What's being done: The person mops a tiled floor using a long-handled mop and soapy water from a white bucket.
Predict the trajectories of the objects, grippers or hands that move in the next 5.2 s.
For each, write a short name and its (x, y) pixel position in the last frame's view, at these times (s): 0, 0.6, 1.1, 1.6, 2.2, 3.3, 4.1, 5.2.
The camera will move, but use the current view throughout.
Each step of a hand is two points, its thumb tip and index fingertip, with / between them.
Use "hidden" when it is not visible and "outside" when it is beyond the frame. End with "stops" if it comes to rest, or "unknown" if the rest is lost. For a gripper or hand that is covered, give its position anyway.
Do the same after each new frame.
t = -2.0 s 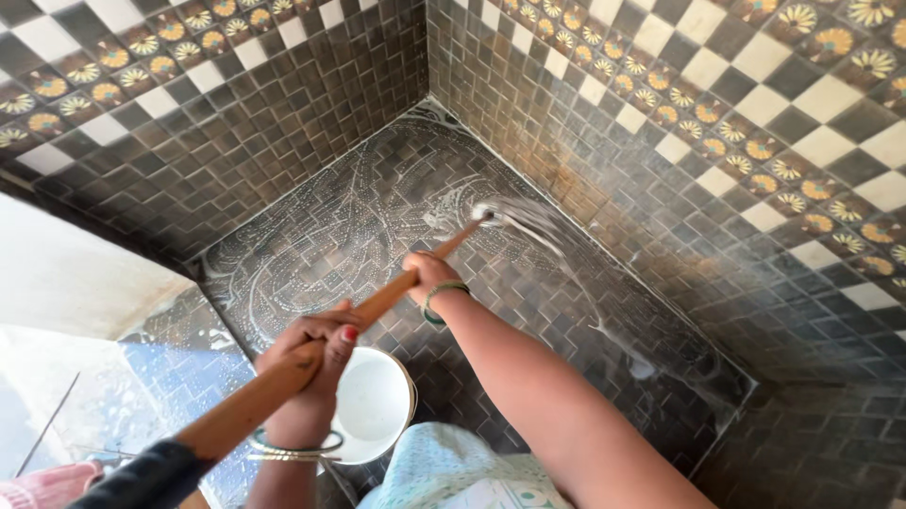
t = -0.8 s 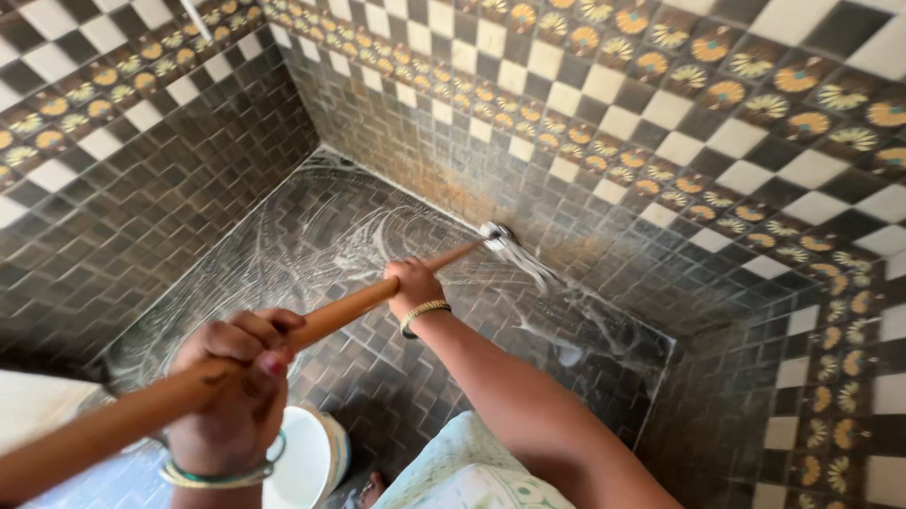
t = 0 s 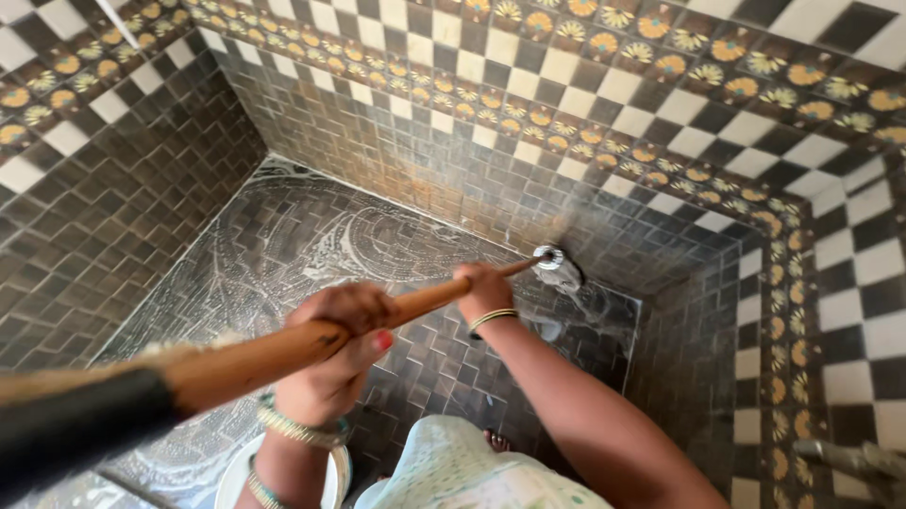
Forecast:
long-handled string mop: (439, 294) (385, 299) (450, 282) (480, 265) (506, 261) (462, 238) (443, 257) (433, 273)
left hand: (389, 338)/(361, 336) (346, 357)/(324, 351) (405, 320)/(387, 322) (462, 323)/(443, 324) (525, 288)/(508, 276) (497, 270)/(471, 266) (470, 298)/(452, 287) (453, 309)/(437, 304)
right hand: (463, 281)/(458, 280) (406, 285)/(402, 286) (466, 274)/(463, 278) (474, 262)/(469, 262) (501, 260)/(496, 261) (450, 239)/(458, 240) (436, 249)/(436, 254) (426, 268)/(426, 270)

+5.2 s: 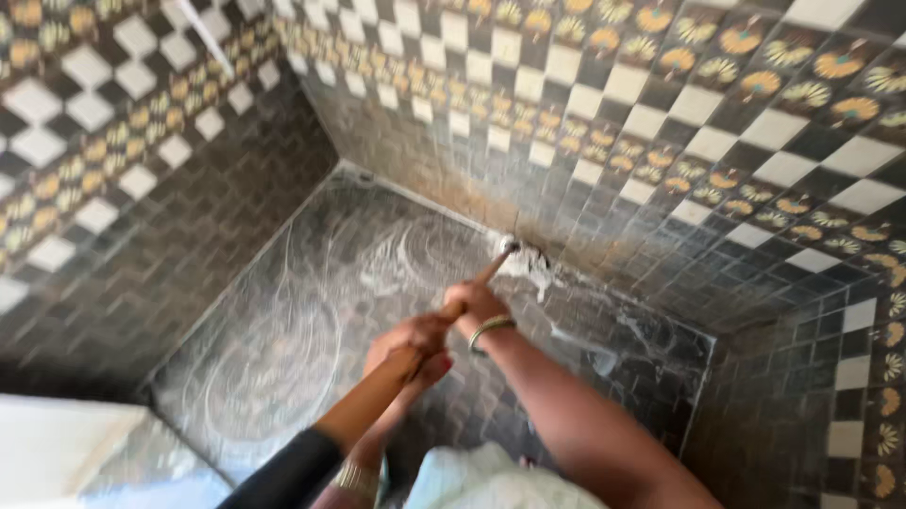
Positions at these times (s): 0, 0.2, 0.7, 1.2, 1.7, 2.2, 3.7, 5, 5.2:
long-handled string mop: (444, 315) (426, 311) (426, 331) (556, 344) (409, 358) (277, 372) (531, 358) (534, 338) (503, 353)
left hand: (449, 362)/(433, 356) (355, 382)/(343, 373) (344, 351)/(335, 350) (492, 335)/(491, 309) (297, 390)/(294, 390) (184, 450)/(185, 456) (482, 442)/(462, 421) (481, 367)/(464, 352) (418, 395)/(415, 388)
right hand: (446, 305)/(446, 306) (440, 306)/(442, 303) (435, 326)/(439, 316) (575, 361)/(578, 337) (453, 346)/(457, 336) (324, 353)/(317, 339) (545, 341)/(558, 336) (548, 333)/(554, 329) (528, 343)/(533, 332)

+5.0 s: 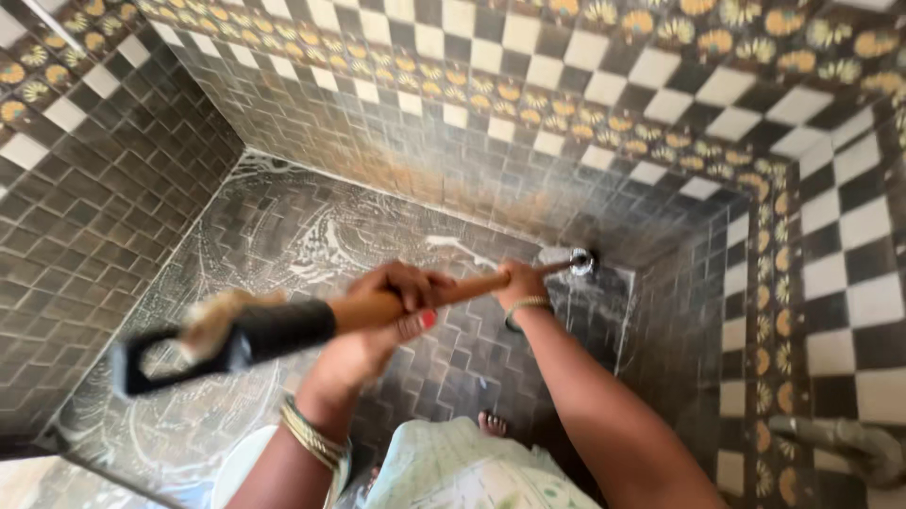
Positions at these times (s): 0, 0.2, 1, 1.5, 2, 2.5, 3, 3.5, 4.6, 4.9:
long-handled string mop: (478, 286) (450, 305) (170, 392) (234, 353) (502, 318) (336, 344) (146, 402) (248, 389) (302, 361) (164, 384)
left hand: (429, 320)/(409, 307) (366, 358)/(363, 352) outside outside (404, 317)/(410, 309) (138, 386)/(147, 391) outside outside (149, 408)/(150, 418) outside
right hand: (491, 280)/(496, 276) (473, 293)/(477, 282) (198, 349)/(203, 335) (273, 345)/(270, 330) (515, 329)/(519, 311) (385, 335)/(384, 329) (214, 365)/(213, 357) (291, 368)/(281, 359) (365, 337)/(363, 329) (235, 338)/(228, 329)

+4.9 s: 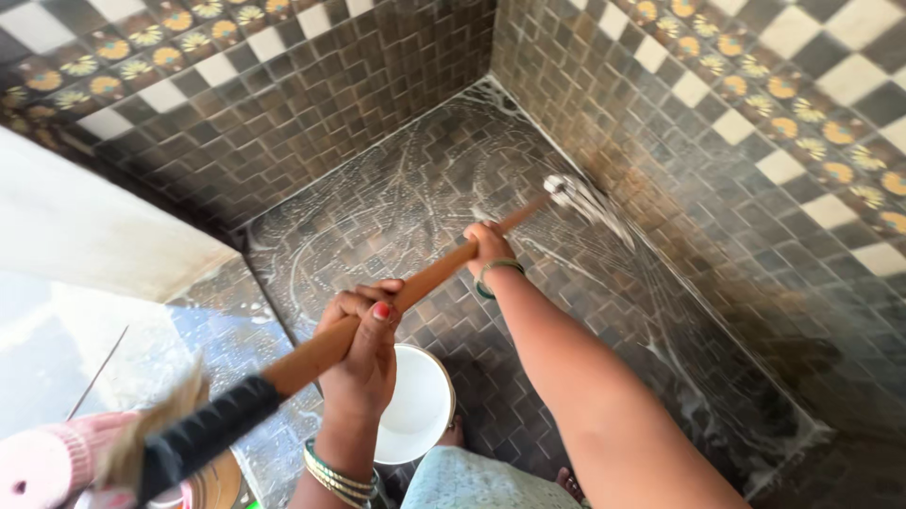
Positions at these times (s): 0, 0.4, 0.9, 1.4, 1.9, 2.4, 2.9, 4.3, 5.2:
long-handled string mop: (449, 263) (454, 274) (684, 356) (736, 416) (785, 415) (862, 446) outside (571, 297) (835, 437)
left hand: (385, 307)/(381, 322) (396, 351)/(398, 355) (636, 356)/(631, 341) (761, 386)/(753, 368) (885, 377)/(847, 359) outside outside (522, 359)/(501, 376) outside
right hand: (472, 248)/(471, 237) (460, 271)/(461, 256) (659, 349)/(667, 340) (703, 418)/(725, 406) (744, 416)/(739, 403) (808, 433)/(804, 416) (838, 433)/(836, 410) (542, 287)/(550, 275) (736, 425)/(764, 400)

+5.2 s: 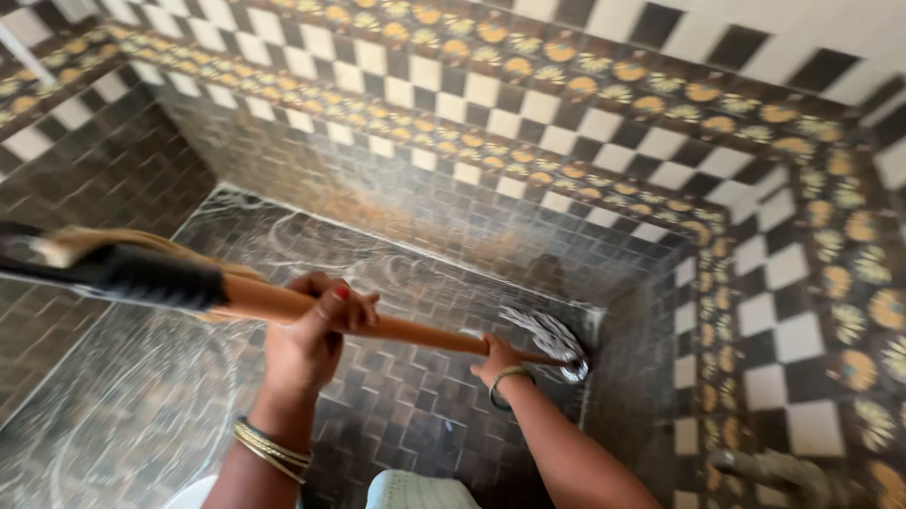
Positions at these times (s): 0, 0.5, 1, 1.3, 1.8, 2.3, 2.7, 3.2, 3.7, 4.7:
long-handled string mop: (457, 342) (373, 348) (139, 375) (71, 398) (330, 338) (423, 352) (189, 401) (10, 475) (253, 377) (156, 432)
left hand: (334, 290)/(331, 302) (244, 327)/(236, 342) outside outside (165, 352)/(173, 352) (328, 349)/(327, 350) outside outside outside outside
right hand: (467, 366)/(478, 335) (395, 362)/(417, 346) (198, 363)/(209, 338) (120, 387)/(128, 373) (354, 346)/(361, 329) (440, 364)/(454, 349) (253, 391)/(264, 369) (98, 454)/(105, 434) (288, 377)/(287, 362) (220, 423)/(237, 396)

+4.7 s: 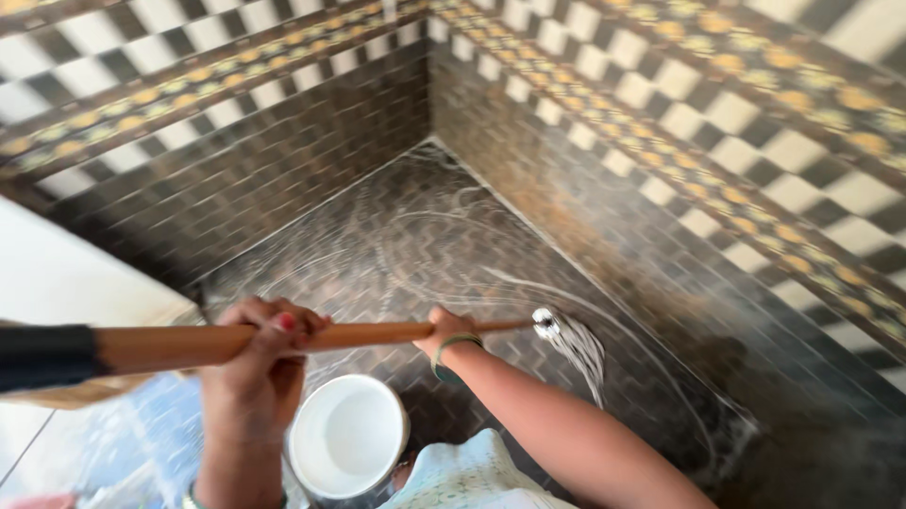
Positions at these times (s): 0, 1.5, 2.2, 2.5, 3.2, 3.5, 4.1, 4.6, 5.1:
long-handled string mop: (403, 332) (550, 368) (285, 307) (349, 302) (618, 384) (522, 336) (351, 260) (532, 317) (641, 402)
left hand: (286, 323)/(278, 340) (501, 321)/(496, 330) (195, 348)/(202, 356) (212, 297)/(224, 312) (576, 333)/(571, 335) (477, 321)/(473, 324) (251, 292)/(264, 294) (438, 298)/(452, 294) (599, 366)/(602, 368)
right hand: (416, 342)/(432, 325) (550, 385)/(566, 375) (304, 305)/(316, 300) (361, 310)/(366, 297) (599, 392)/(620, 379) (526, 334)/(537, 331) (368, 266)/(373, 255) (528, 327)/(534, 313) (628, 420)/(639, 404)

